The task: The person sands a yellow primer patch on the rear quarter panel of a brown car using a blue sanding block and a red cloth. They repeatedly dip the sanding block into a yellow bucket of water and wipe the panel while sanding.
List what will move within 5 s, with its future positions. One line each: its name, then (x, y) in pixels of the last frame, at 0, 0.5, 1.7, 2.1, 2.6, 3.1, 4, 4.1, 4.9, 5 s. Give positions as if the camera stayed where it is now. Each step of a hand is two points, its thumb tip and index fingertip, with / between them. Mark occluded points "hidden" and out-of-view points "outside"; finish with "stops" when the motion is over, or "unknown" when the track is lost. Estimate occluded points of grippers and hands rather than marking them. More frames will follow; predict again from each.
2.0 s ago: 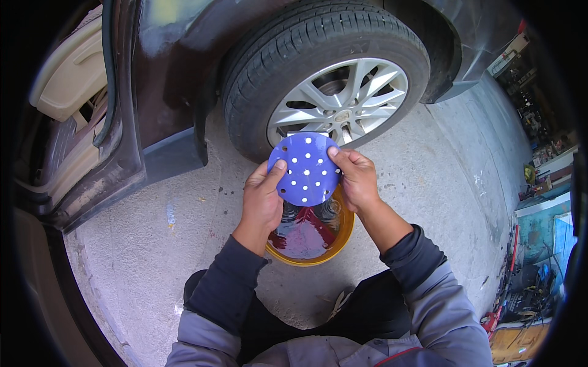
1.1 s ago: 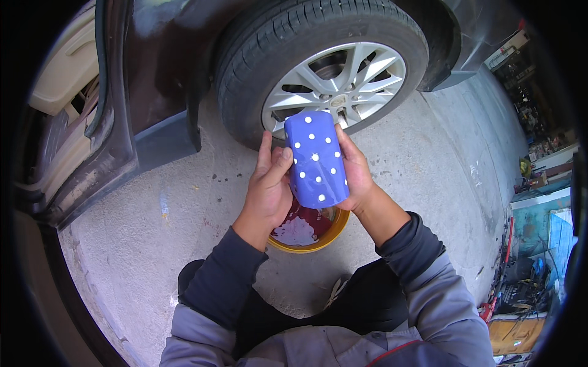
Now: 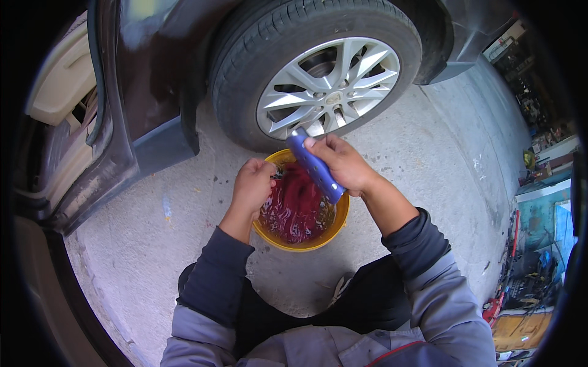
black sanding block wrapped in blue sandpaper: (315, 166) (326, 161) (307, 211) (340, 219) hidden hidden hidden hidden hidden hidden
red cloth: (296, 197) (298, 194) (285, 213) (297, 209) hidden hidden hidden hidden hidden hidden
left hand: (272, 167)/(273, 169) (280, 168)/(285, 173) (290, 208)/(284, 200) (303, 188)/(296, 176) unknown
right hand: (305, 144)/(311, 157) (324, 123)/(304, 146) (298, 183)/(300, 197) (352, 184)/(327, 202) unknown

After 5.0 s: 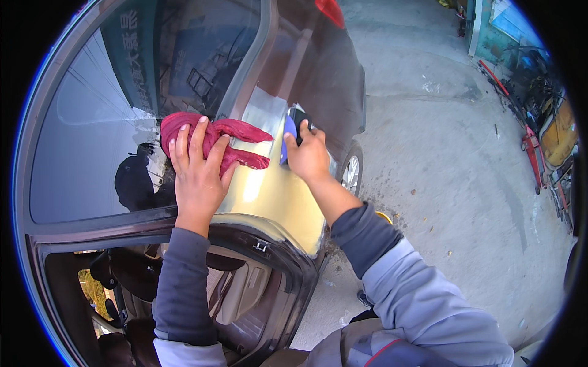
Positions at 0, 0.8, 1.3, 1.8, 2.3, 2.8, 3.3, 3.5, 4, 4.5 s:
black sanding block wrapped in blue sandpaper: (295, 134) (294, 130) (284, 154) (280, 188) (286, 161) (295, 127) (286, 145) (280, 171) (283, 154) (285, 170)
right hand: (282, 146)/(301, 132) (281, 143)/(300, 127) (275, 164)/(295, 144) (273, 181)/(290, 156) (277, 167)/(294, 143) (286, 136)/(307, 119) (279, 156)/(297, 133) (272, 177)/(285, 148) (274, 172)/(290, 147) (278, 185)/(295, 163)

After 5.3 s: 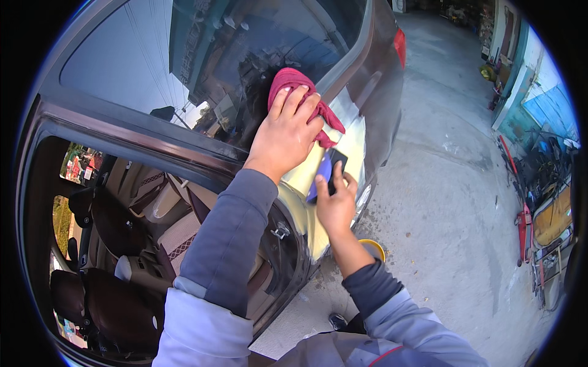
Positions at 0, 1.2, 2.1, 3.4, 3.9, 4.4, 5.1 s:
black sanding block wrapped in blue sandpaper: (327, 174) (329, 174) (340, 173) (331, 194) (326, 192) (344, 172) (333, 184)
left hand: (312, 136)/(315, 123) (305, 136)/(314, 120) (302, 136)/(316, 114) stops
right hand: (318, 180)/(336, 166) (318, 182)/(336, 166) (334, 174)/(348, 165) (333, 186)/(347, 178) (331, 185)/(346, 175) (337, 175)/(350, 166) (335, 179)/(349, 167)

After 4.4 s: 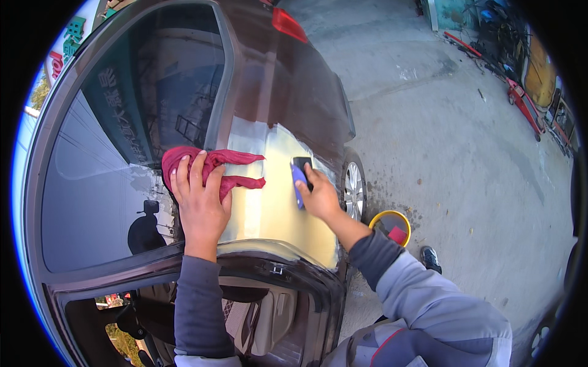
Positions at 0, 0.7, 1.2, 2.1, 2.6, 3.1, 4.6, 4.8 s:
black sanding block wrapped in blue sandpaper: (301, 182) (299, 198) (292, 173) (283, 149) (282, 173) (284, 143) (283, 222) (292, 170)
right hand: (296, 189)/(305, 171) (298, 194)/(305, 172) (286, 182)/(295, 160) (278, 157)/(289, 137) (275, 174)/(282, 151) (279, 160)/(290, 140) (280, 235)/(281, 209) (287, 174)/(295, 151)

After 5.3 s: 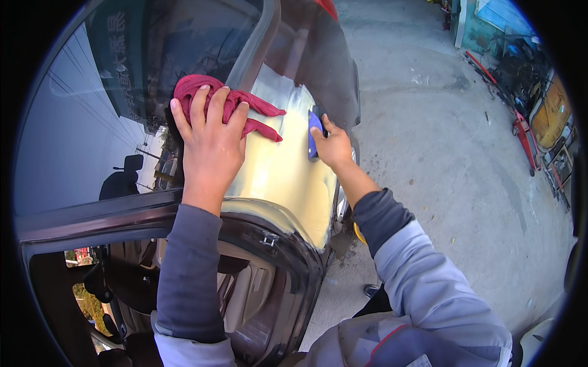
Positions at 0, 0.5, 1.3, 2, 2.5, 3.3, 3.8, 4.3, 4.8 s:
black sanding block wrapped in blue sandpaper: (315, 133) (318, 136) (322, 154) (302, 203) (292, 192) (282, 199) (278, 204) (298, 157) (290, 199)
left hand: (238, 133)/(242, 105) (236, 133)/(242, 108) (234, 134)/(239, 109) (232, 132)/(238, 107) (232, 131)/(239, 107) (233, 131)/(241, 107) (233, 132)/(242, 114) (245, 135)/(235, 125) (243, 135)/(235, 125)
right hand: (312, 134)/(323, 122) (316, 135)/(326, 123) (317, 157)/(329, 143) (301, 199)/(313, 177) (286, 211)/(295, 186) (273, 209)/(280, 179) (269, 215)/(275, 183) (288, 166)/(302, 145) (283, 213)/(298, 190)

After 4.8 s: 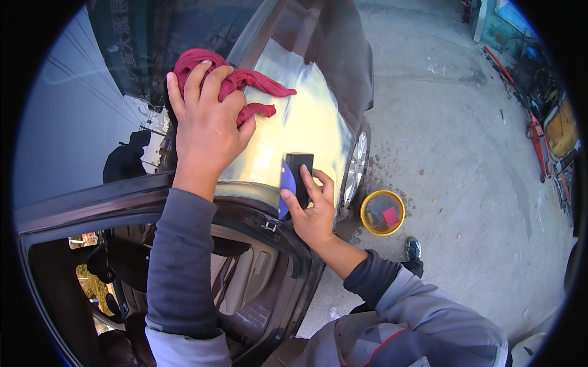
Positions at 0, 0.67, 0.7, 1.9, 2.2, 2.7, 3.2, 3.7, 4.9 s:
black sanding block wrapped in blue sandpaper: (296, 183) (301, 183) (295, 176) (283, 157) (291, 160) (295, 117) (294, 110) (290, 170) (301, 164)
right hand: (288, 198)/(304, 174) (286, 185)/(308, 162) (285, 186)/(307, 161) (277, 171)/(298, 143) (284, 172)/(305, 147) (295, 122)/(316, 106) (291, 116)/(313, 100) (283, 180)/(304, 156) (288, 165)/(313, 142)

